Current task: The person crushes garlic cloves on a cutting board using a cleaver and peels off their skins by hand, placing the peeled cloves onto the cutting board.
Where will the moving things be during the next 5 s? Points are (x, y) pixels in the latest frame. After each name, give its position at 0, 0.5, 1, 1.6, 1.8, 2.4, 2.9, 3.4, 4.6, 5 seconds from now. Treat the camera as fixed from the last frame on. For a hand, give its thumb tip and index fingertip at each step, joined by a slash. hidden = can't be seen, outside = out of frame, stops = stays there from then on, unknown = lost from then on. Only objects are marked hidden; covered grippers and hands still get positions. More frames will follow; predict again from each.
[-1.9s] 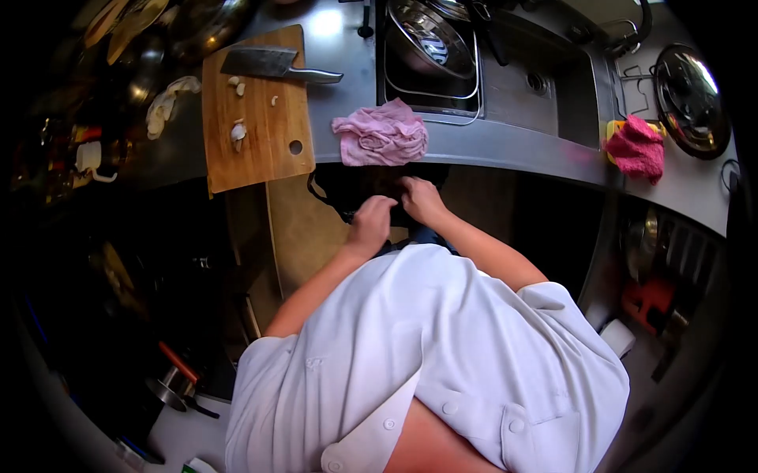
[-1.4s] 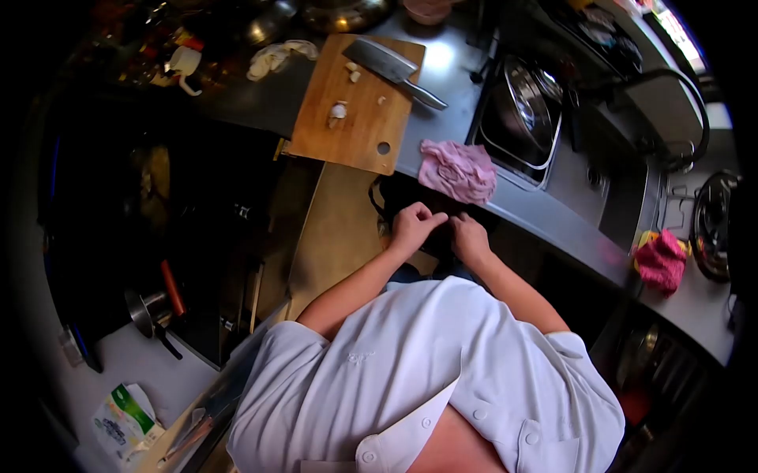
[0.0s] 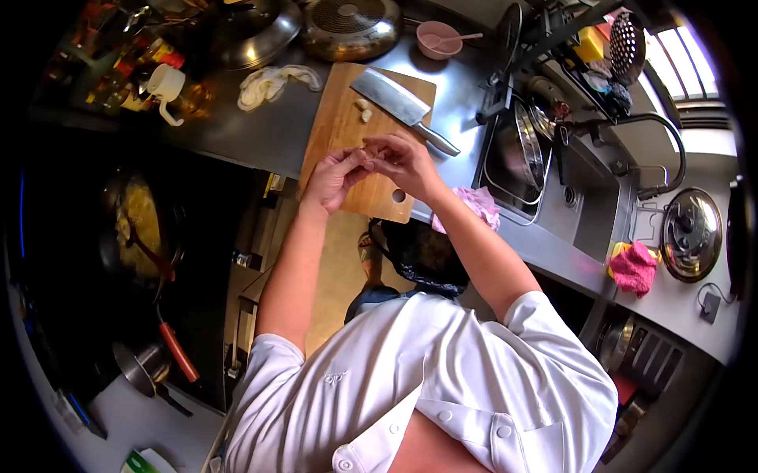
steel cleaver: (402, 105) (402, 105) (402, 105) (402, 105) (402, 105) (402, 105) (404, 108) (436, 116) (412, 150) (428, 122)
garlic clove: (365, 155) (403, 168) (454, 207) (469, 263) (450, 268) (446, 276) (360, 164) hidden hidden (354, 141)
left hand: (359, 154)/(363, 151) (409, 176)/(405, 159) (458, 210)/(461, 197) (470, 266)/(471, 253) (449, 264)/(452, 258) (454, 262)/(457, 270) (385, 162)/(379, 160) (398, 149)/(392, 141) (351, 143)/(347, 143) (361, 146)/(352, 136)
right hand: (368, 165)/(369, 143) (412, 169)/(408, 164) (460, 208)/(461, 208) (481, 260)/(475, 263) (470, 262)/(464, 265) (469, 269)/(475, 247) (445, 152)/(445, 130) (455, 155)/(460, 139) (418, 186)/(423, 161) (432, 162)/(438, 139)

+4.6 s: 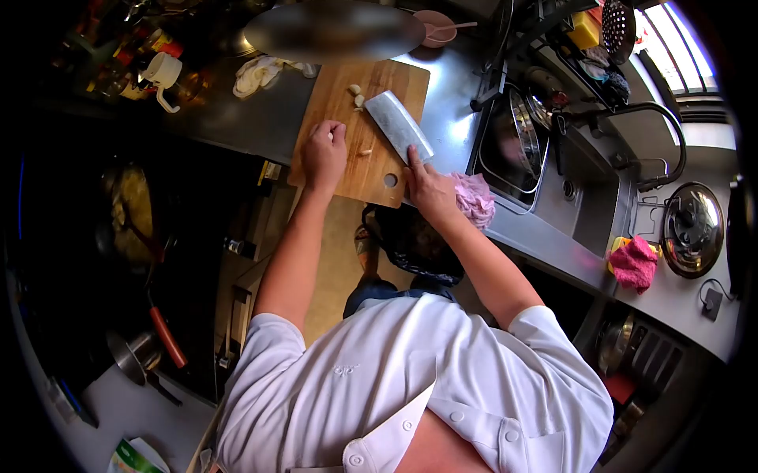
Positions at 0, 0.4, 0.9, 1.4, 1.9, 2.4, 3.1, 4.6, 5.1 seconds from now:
steel cleaver: (404, 134) (419, 104) (414, 93) (430, 105) (430, 105) (424, 97) (425, 145) (403, 90) (407, 97)
garlic clove: hidden (346, 126) (370, 132) (404, 169) (410, 162) (394, 147) (394, 147) (394, 147) (400, 160)
garlic clove: hidden (389, 117) (389, 117) (389, 117) (389, 117) (393, 116) hidden hidden (368, 144)
left hand: (342, 125)/(338, 127) (352, 130)/(343, 120) (374, 139)/(374, 125) (400, 173)/(402, 160) (353, 127)/(350, 118) (391, 119)/(394, 108) (369, 163)/(368, 156) (379, 147)/(376, 134) (400, 165)/(399, 154)
right hand: (410, 169)/(415, 144) (423, 144)/(430, 121) (415, 120)/(419, 100) (404, 172)/(405, 168) (411, 165)/(410, 158) (423, 126)/(432, 110) (425, 194)/(431, 168) (411, 116)/(416, 99) (403, 165)/(406, 160)

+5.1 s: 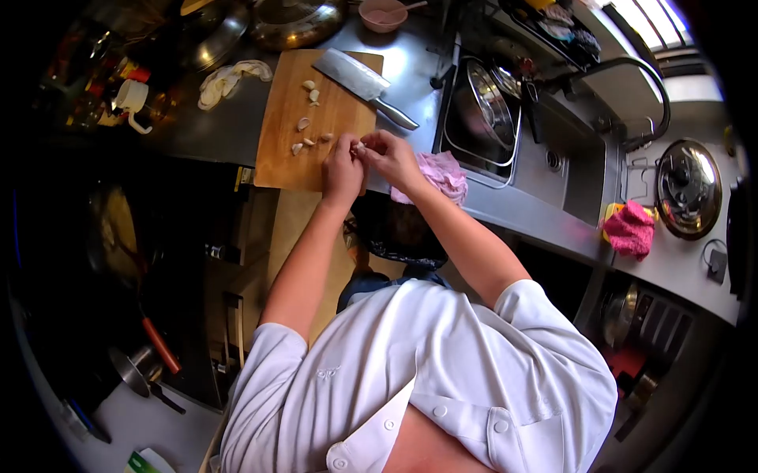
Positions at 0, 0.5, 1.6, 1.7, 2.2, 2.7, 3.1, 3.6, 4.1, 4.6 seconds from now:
garlic clove: (358, 147) (428, 230) (423, 238) (423, 237) (426, 238) (430, 240) (429, 241) (421, 237) (412, 235) (398, 227)
left hand: (359, 152)/(356, 141) (430, 235)/(427, 225) (417, 237)/(423, 226) (417, 238)/(423, 225) (426, 244)/(425, 229) (430, 247)/(429, 234) (431, 244)/(430, 233) (418, 236)/(420, 227) (411, 234)/(415, 221) (395, 224)/(397, 214)
right hand: (360, 151)/(364, 147) (439, 231)/(434, 227) (440, 238)/(439, 232) (438, 242)/(437, 235) (436, 247)/(436, 241) (437, 244)/(436, 242) (435, 244)/(438, 244) (442, 237)/(444, 237) (445, 237)/(446, 233) (428, 226)/(427, 216)

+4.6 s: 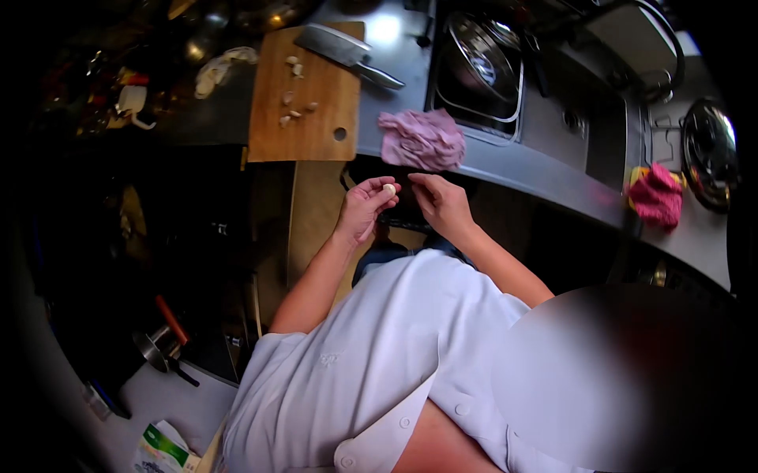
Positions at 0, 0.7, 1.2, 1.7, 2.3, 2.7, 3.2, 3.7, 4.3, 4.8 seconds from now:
steel cleaver: (345, 52) (345, 52) (370, 91) (353, 85) (348, 50) (344, 50) (357, 53) stops
garlic clove: (388, 189) (285, 72) stops
garlic clove: (311, 106) (311, 106) (311, 106) (311, 106) (311, 106) (350, 127) (408, 161) (442, 195) (441, 201) (432, 201)
garlic clove: (287, 98) (287, 98) (287, 98) (291, 96) (315, 114) stops
left hand: (385, 186)/(387, 176) (281, 75)/(277, 73) (321, 90)/(316, 82) (292, 96)/(289, 94) (314, 114)/(312, 109) (335, 93)/(333, 87) (400, 168)/(401, 156) (436, 200)/(438, 187) (434, 203)/(440, 193) (422, 199)/(432, 189)
right hand: (418, 186)/(414, 175) (360, 83)/(353, 58) (377, 127)/(380, 102) (359, 122)/(362, 95) (347, 79)/(355, 58) (358, 88)/(356, 76) (410, 165)/(409, 166) (446, 193)/(442, 197) (449, 198)/(446, 198) (448, 201)/(446, 196)

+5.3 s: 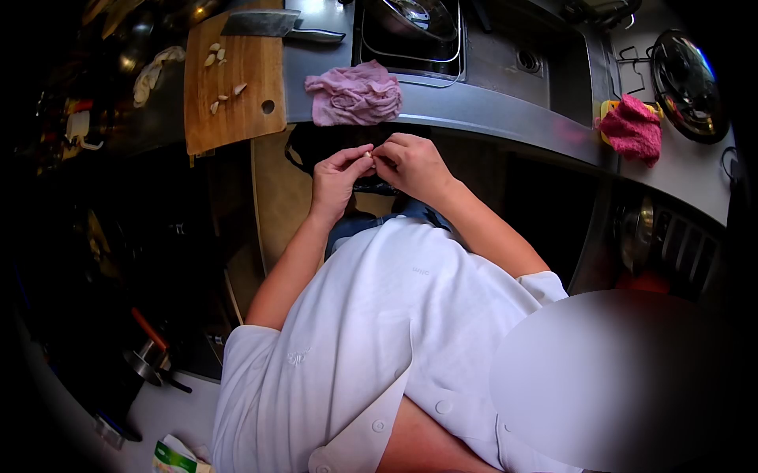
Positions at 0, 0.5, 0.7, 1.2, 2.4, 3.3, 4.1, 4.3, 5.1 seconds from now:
garlic clove: (370, 155) (371, 154) (373, 148) (371, 152) (367, 153) (358, 152) (372, 153) (368, 149) (217, 63)
left hand: (367, 159)/(370, 146) (366, 151)/(371, 139) (371, 152)/(375, 140) (367, 148)/(370, 142) (366, 146)/(369, 142) (360, 156)/(357, 143) (367, 156)/(371, 148) (365, 151)/(370, 144) (216, 66)/(213, 62)
right hand: (378, 163)/(380, 155) (375, 159)/(383, 155) (377, 156)/(385, 153) (373, 151)/(379, 152) (373, 155)/(379, 151) (377, 157)/(375, 150) (374, 157)/(380, 152) (374, 149)/(376, 150) (345, 161)/(344, 156)

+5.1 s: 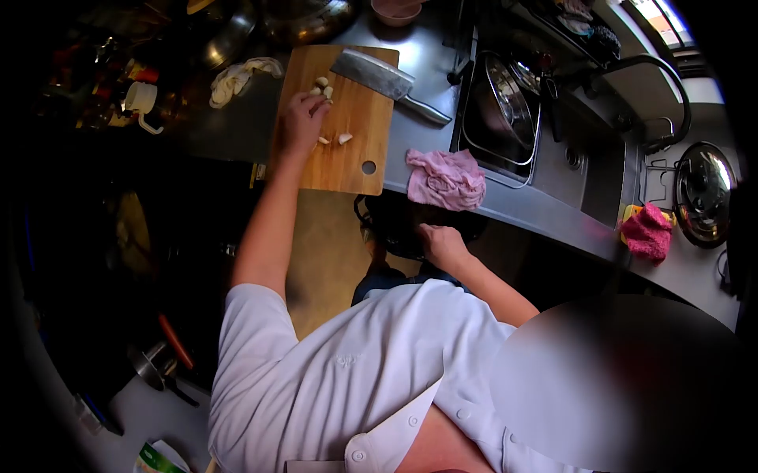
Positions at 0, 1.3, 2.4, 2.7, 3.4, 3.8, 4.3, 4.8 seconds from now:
steel cleaver: (385, 82) (379, 144) (373, 120) (378, 124) (402, 121) (390, 146) (376, 157) (383, 138)
garlic clove: (345, 138) (345, 138) (345, 138) (345, 138) (344, 111) (326, 121) stops
slim garlic clove: (323, 141) (323, 141) (323, 141) (323, 141) hidden hidden hidden (355, 139)
left hand: (326, 106)/(322, 98) (303, 165)/(302, 159) (313, 147)/(310, 135) (310, 149)/(307, 138) (351, 117)/(348, 109) (337, 140)/(333, 134) (317, 155)/(312, 147) (347, 142)/(345, 136)
right hand: (424, 236)/(424, 231) (388, 182)/(389, 158) (382, 167)/(387, 139) (383, 168)/(386, 140) (407, 161)/(411, 140) (401, 187)/(403, 165) (388, 196)/(385, 173) (399, 181)/(397, 162)

